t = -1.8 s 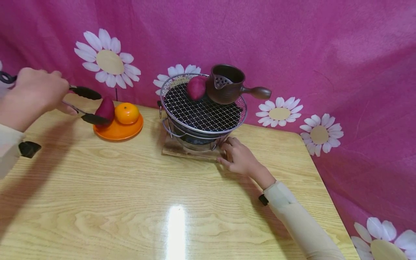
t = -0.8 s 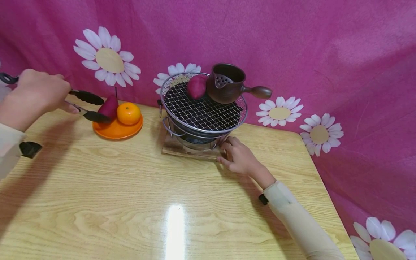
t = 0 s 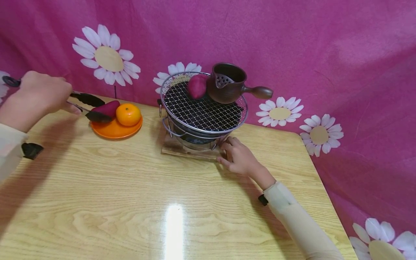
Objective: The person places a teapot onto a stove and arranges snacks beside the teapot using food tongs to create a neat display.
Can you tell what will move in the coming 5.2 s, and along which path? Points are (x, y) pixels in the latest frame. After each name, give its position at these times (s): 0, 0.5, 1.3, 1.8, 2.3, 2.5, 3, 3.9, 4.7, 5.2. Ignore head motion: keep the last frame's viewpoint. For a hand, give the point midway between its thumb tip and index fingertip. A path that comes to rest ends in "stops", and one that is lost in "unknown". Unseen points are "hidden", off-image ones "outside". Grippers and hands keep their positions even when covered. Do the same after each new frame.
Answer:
black and steel food tongs: (76, 106) (74, 105) (71, 103) (69, 102) (66, 100) stops
purple sweet potato: (106, 110) (105, 110) (105, 109) (104, 108) (104, 106) (104, 105) (104, 102) (107, 100) stops
left hand: (80, 111) (76, 110) (73, 109) (71, 108) (70, 105) (70, 105) (70, 103) (70, 99) (72, 102) (73, 103)

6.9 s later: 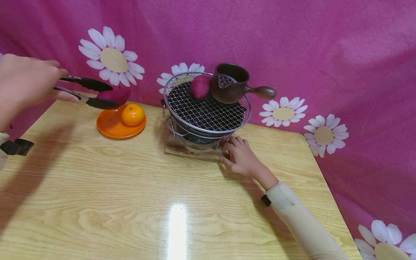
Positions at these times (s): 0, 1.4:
black and steel food tongs: (70, 92) (74, 73)
purple sweet potato: (114, 97) (127, 78)
left hand: (77, 95) (83, 75)

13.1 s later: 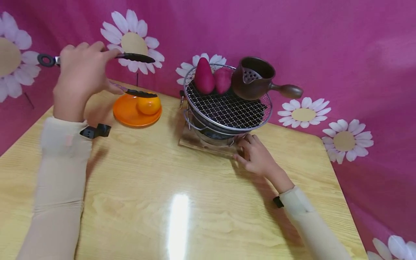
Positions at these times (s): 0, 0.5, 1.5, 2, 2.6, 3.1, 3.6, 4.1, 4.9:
black and steel food tongs: hidden (123, 91) (122, 97) (121, 97) (121, 98) (121, 96) (120, 95) (120, 96) (114, 90)
orange tangerine: (148, 104) (148, 104) (148, 104) (148, 104) (148, 104) (148, 104) (148, 104) (147, 101) (146, 91)

